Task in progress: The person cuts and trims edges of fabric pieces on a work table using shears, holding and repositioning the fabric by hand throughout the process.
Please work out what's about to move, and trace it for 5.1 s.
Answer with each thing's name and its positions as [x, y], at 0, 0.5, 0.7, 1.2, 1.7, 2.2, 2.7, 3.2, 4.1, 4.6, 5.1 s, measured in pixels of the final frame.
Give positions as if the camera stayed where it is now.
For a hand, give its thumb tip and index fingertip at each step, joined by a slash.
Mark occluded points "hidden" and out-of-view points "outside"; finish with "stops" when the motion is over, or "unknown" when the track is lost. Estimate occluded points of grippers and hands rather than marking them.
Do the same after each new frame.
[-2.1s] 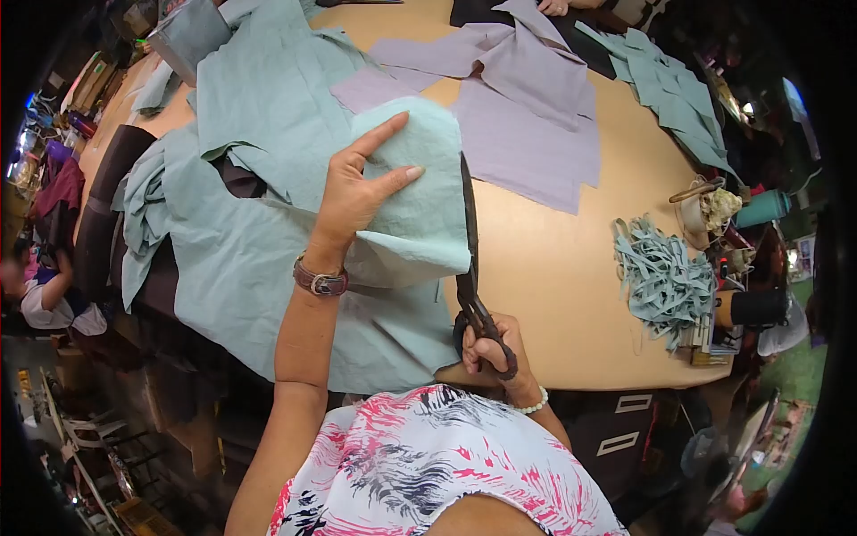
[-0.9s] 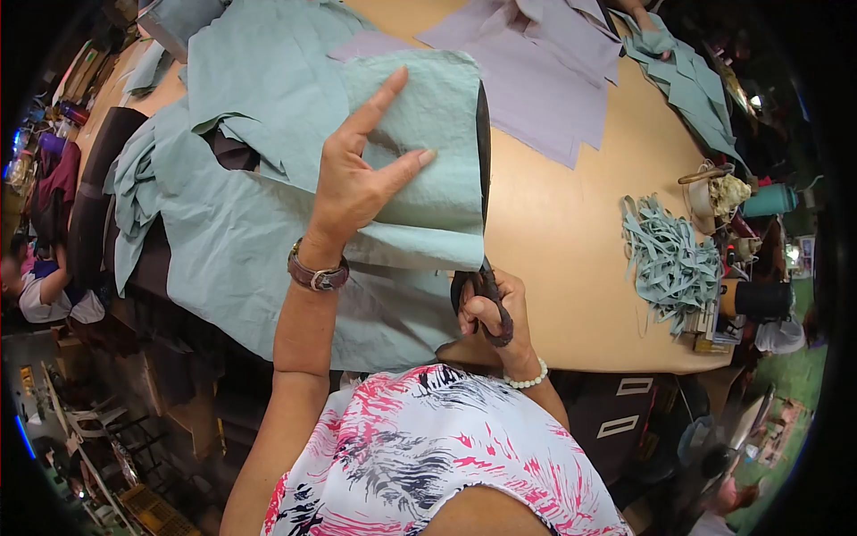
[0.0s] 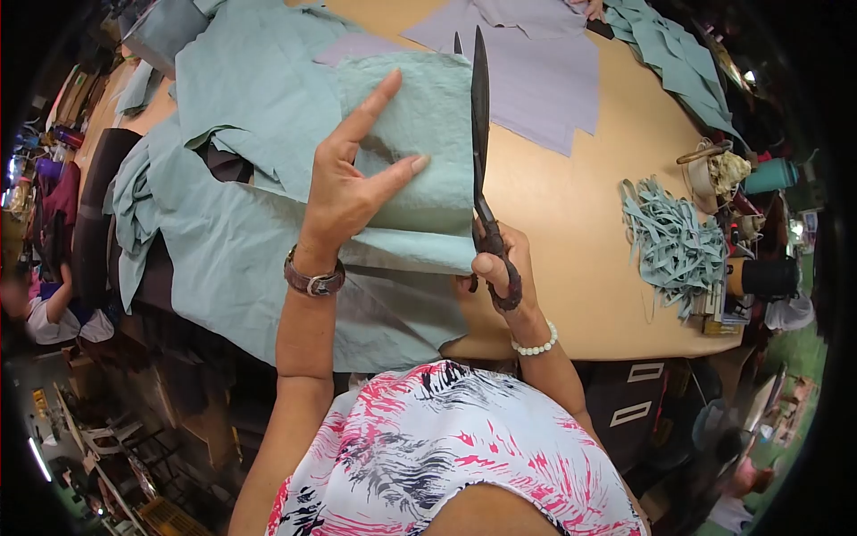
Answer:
large black tailor's shears: [479, 194] [489, 189] [534, 183] [535, 173] [535, 173] [530, 169] [533, 162] [537, 251] [518, 246] [518, 249] [523, 256]
large teal fabric panel: [368, 255] [366, 251] [349, 260] [346, 273] [365, 265] [344, 273] [335, 286] stops
thin curled teal fabric strip: hidden [457, 168] [457, 168] [424, 218] [688, 205] hidden hidden hidden hidden hidden hidden
left hand: [421, 164]/[399, 78] [399, 156]/[373, 84] [346, 149]/[338, 85] [290, 155]/[308, 95] [326, 163]/[339, 98] [380, 183]/[395, 143] [381, 199]/[396, 180] [362, 186]/[381, 155] [383, 208]/[407, 177] stops
right hand: [462, 258]/[464, 251] [475, 261]/[499, 270] [540, 235]/[553, 232] [415, 218]/[422, 179] [691, 209]/[690, 199] [543, 223]/[550, 202] [545, 231]/[556, 225] [558, 338]/[578, 308] [540, 338]/[557, 304] [537, 338]/[559, 306] [538, 338]/[565, 312]

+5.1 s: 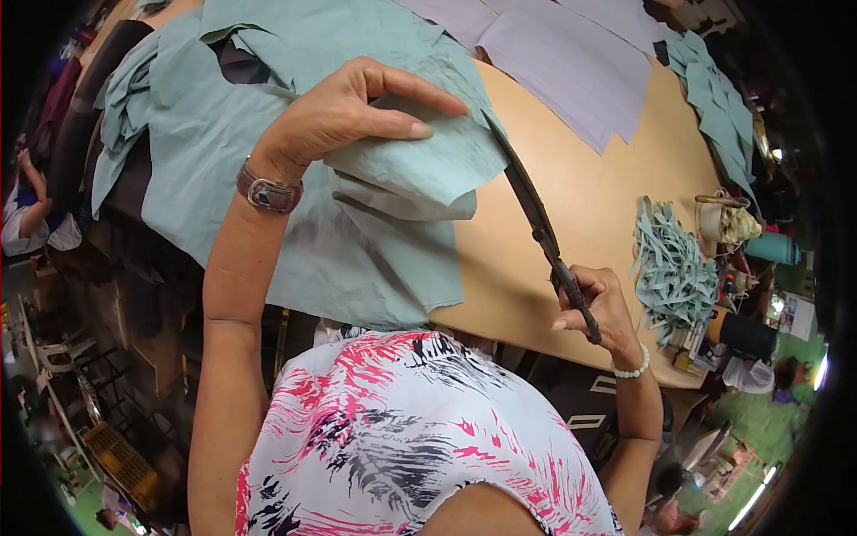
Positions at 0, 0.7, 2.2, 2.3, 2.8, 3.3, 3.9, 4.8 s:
large black tailor's shears: [545, 237] [533, 232] [530, 231] [528, 228] [569, 194] [557, 143] stops
large teal fabric panel: [348, 218] [355, 222] [374, 223] [377, 223] [366, 217] [347, 227] [351, 221] [341, 204]
short teal fabric strip: hidden hidden hidden hidden [494, 211] [494, 211] [668, 244] hidden
left hand: [425, 138]/[457, 113] [440, 163]/[470, 142] [457, 188]/[486, 172] [457, 190]/[487, 175] [381, 146]/[400, 148] [297, 97]/[303, 101] [335, 93]/[372, 42] [227, 145]/[142, 151]
right hand: [543, 327]/[572, 306] [544, 333]/[563, 308] [533, 318]/[560, 303] [532, 317]/[560, 305] [562, 260]/[587, 261] [508, 215]/[530, 174] [672, 245]/[674, 235] [693, 129]/[698, 94]

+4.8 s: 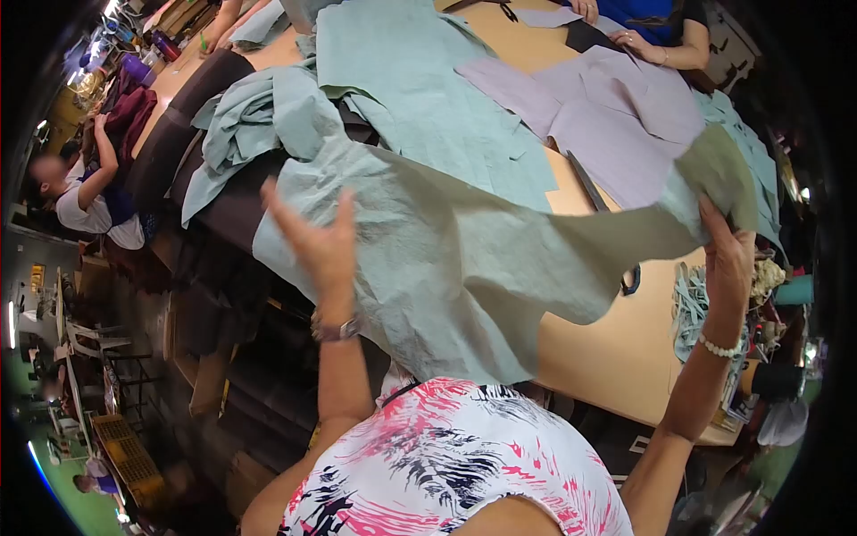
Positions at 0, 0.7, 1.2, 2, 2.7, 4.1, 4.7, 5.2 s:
large black tailor's shears: [596, 204] [596, 204] [596, 204] [596, 204] [596, 204] [609, 274] [569, 327] [566, 325]
large teal fabric panel: [449, 261] [582, 244] [527, 215] [434, 87] [426, 122] [432, 166] [439, 174] [436, 179]
left hand: [359, 196]/[278, 179] outside [509, 24]/outside [387, 99]/[350, 66] [341, 69]/[349, 58] [500, 291]/[514, 267] [511, 294]/[522, 277] [511, 294]/[522, 277]
right hand: [706, 200]/[711, 170] [772, 377]/[773, 361] [736, 345]/[733, 329] [534, 127]/[557, 109] [461, 228]/[482, 168] [606, 324]/[616, 317] [586, 392]/[601, 383] [578, 385]/[596, 379]

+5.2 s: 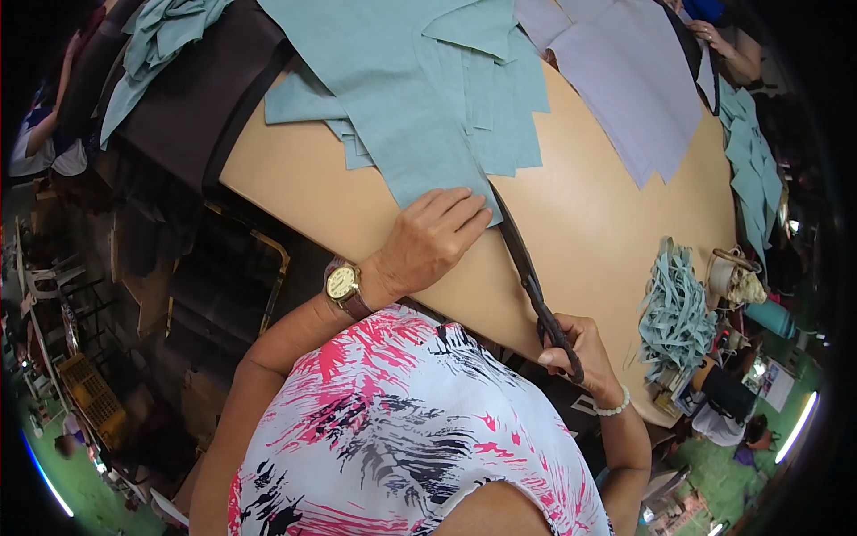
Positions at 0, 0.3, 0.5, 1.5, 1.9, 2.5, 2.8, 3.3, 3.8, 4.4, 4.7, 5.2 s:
large black tailor's shears: [530, 281] [531, 286] [533, 286] [518, 270] [518, 273] [519, 282] [512, 265] [509, 266] [509, 269] [502, 241] stops
large teal fabric panel: [388, 70] [390, 73] [389, 75] [390, 86] [392, 90] [391, 93] [392, 95] [394, 103] [398, 105] [396, 108] stops
left hand: [467, 230]/[485, 211] [468, 229]/[483, 211] [469, 228]/[483, 211] [469, 243]/[483, 228] [470, 243]/[485, 231] [469, 246]/[484, 234] [469, 252]/[483, 237] [471, 264]/[485, 248] [471, 265]/[486, 248] [470, 276]/[482, 256] [470, 277]/[488, 260] [470, 278]/[486, 263]
right hand: [532, 357]/[554, 350] [531, 356]/[551, 352] [532, 352]/[548, 350] [526, 345]/[541, 339] [524, 349]/[535, 342] [520, 352]/[535, 347] [517, 343]/[529, 332] [511, 331]/[520, 328] [508, 330]/[521, 332] [508, 307]/[520, 306] [506, 301]/[517, 302] [512, 303]/[524, 304]

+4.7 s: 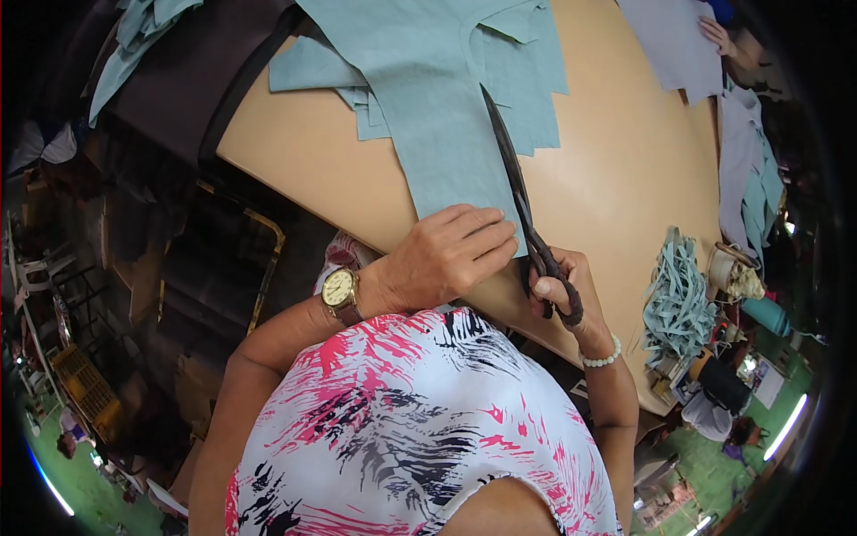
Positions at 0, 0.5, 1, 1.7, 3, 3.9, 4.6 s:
large black tailor's shears: [525, 221] [529, 226] [525, 223] [532, 213] [522, 216] [513, 219] [507, 214]
large teal fabric panel: [418, 78] [420, 80] [412, 50] outside [406, 2] [410, 7] [405, 11]
left hand: [491, 258]/[512, 241] [490, 259]/[508, 244] [489, 233]/[497, 197] [467, 132]/[471, 122] [465, 170]/[474, 157] [473, 180]/[480, 167] [470, 184]/[477, 172]
right hand: [529, 283]/[535, 285] [533, 286]/[542, 287] [526, 282]/[541, 291] [550, 283]/[552, 292] [534, 288]/[545, 291] [519, 291]/[534, 301] [514, 287]/[527, 298]

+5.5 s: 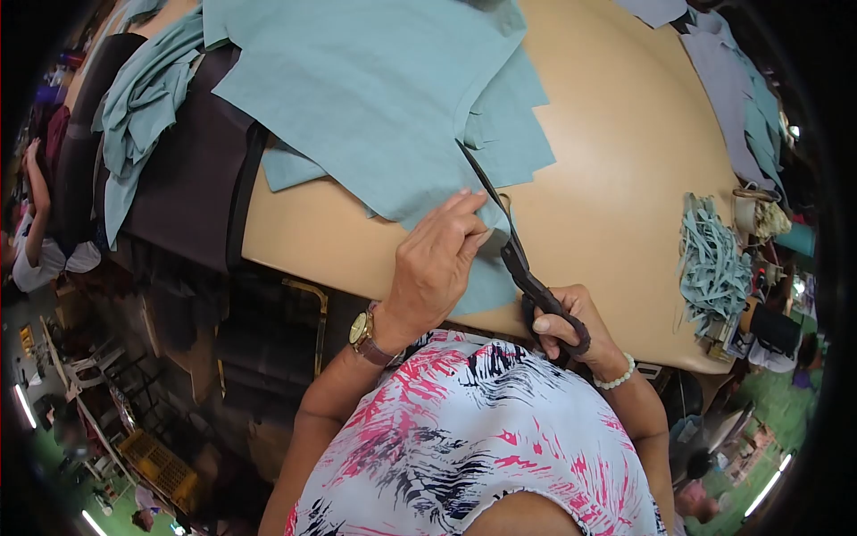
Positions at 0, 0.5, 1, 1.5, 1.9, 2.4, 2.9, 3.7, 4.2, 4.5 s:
large black tailor's shears: [514, 259] [516, 262] [512, 268] [514, 275] [515, 275] [509, 277] [571, 260] [607, 267] [609, 255] [606, 256]
large teal fabric panel: [364, 96] [374, 104] [380, 110] [398, 101] [407, 103] [418, 110] [449, 100] [488, 120] [485, 127] [486, 132]
left hand: [481, 231]/[474, 225] [494, 244]/[486, 237] [491, 248]/[485, 242] [499, 259]/[494, 251] [505, 263]/[497, 254] [504, 264]/[498, 258] [505, 247]/[537, 152] [583, 208]/[586, 207] [583, 221]/[588, 216] [583, 222]/[587, 219]
right hand: [531, 320]/[542, 331] [529, 320]/[540, 336] [520, 326]/[531, 342] [524, 324]/[526, 342] [519, 322]/[527, 347] [509, 325]/[513, 349] [577, 312]/[579, 343] [629, 321]/[619, 345] [633, 304]/[623, 329] [634, 306]/[617, 329]

